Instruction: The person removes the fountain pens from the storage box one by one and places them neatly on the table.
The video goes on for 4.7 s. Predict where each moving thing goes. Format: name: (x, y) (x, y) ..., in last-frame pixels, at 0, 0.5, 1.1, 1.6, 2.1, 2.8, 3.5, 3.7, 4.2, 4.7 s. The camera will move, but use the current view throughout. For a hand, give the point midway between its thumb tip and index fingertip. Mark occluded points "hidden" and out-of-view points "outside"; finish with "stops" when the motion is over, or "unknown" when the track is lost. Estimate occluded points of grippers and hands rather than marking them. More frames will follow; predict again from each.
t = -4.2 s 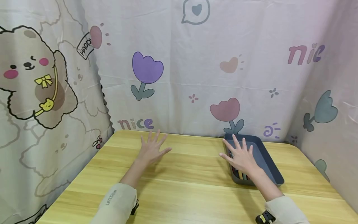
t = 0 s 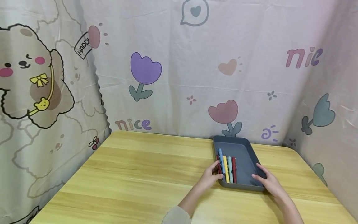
dark gray storage box: (238, 163) (233, 163) (227, 163) (223, 162) (219, 162) (215, 162) (210, 162) (209, 162) (205, 161) (201, 161)
red fountain pen: (234, 170) (229, 170) (223, 170) (220, 171) (216, 170) (211, 170) (206, 170) (204, 170) (201, 170) (198, 170)
pale green fountain pen: (230, 170) (225, 169) (219, 170) (216, 170) (212, 169) (208, 169) (203, 169) (201, 169) (197, 169) (194, 169)
left hand: (218, 169) (213, 169) (207, 169) (203, 168) (198, 168) (193, 168) unknown

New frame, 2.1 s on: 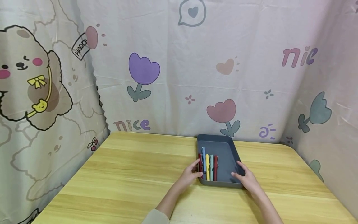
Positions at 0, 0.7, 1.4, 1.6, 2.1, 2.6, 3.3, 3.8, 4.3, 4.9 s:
dark gray storage box: (219, 161) (215, 161) (210, 160) (208, 161) (205, 160) (201, 160) (196, 160) (192, 160) (188, 160) (184, 160)
red fountain pen: (215, 169) (211, 168) (206, 169) (204, 169) (201, 169) (197, 168) (192, 168) (188, 168) (184, 169) (181, 169)
pale green fountain pen: (212, 168) (207, 168) (202, 168) (201, 168) (197, 168) (193, 168) (188, 168) (184, 168) (180, 168) (177, 168)
right hand: (232, 169) (228, 169) (223, 169) (221, 169) (218, 169) (214, 169) (209, 169) (204, 169) unknown

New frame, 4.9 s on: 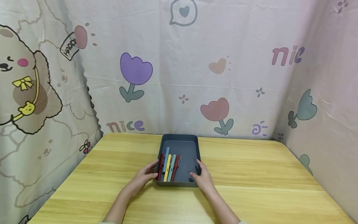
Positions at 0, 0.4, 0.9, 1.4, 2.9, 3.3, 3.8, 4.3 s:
dark gray storage box: (179, 160) (177, 160) (174, 161) (172, 161) stops
red fountain pen: (176, 169) (173, 169) (170, 169) (168, 170) (167, 170) (167, 170) (167, 169) (170, 169)
pale green fountain pen: (172, 168) (169, 168) (167, 169) (164, 169) stops
left hand: (154, 168) (151, 168) (148, 169) (145, 169) (147, 161) stops
right hand: (191, 168) (188, 168) (185, 168) (183, 169) (182, 163) (167, 166) (163, 171) (165, 169)

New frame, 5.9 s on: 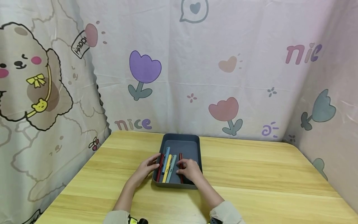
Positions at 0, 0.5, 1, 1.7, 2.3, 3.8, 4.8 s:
red fountain pen: (181, 169) (183, 168) (183, 165) (194, 161) (205, 161) (210, 167) (210, 169)
right hand: (173, 170) (176, 169) (177, 164) (189, 159) (200, 159) (205, 166) (204, 167)

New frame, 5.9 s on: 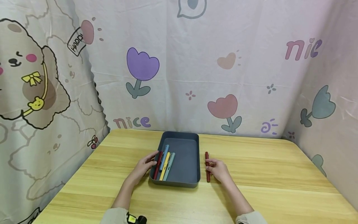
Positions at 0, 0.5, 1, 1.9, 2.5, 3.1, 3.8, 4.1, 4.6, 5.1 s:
right hand: (203, 166) (203, 166) (203, 167) (203, 166) (196, 161) (171, 163) (162, 171) (163, 171) (164, 172) (167, 171)

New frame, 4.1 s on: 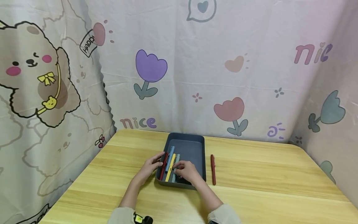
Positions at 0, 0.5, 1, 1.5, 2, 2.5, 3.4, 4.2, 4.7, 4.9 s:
pale green fountain pen: (176, 168) (178, 168) (179, 168) (181, 168) (181, 167) (182, 167) (195, 163) (212, 163) (219, 164) (220, 165)
right hand: (169, 171) (170, 173) (173, 172) (175, 171) (175, 171) (176, 169) (190, 166) (208, 166) (216, 167) (217, 168)

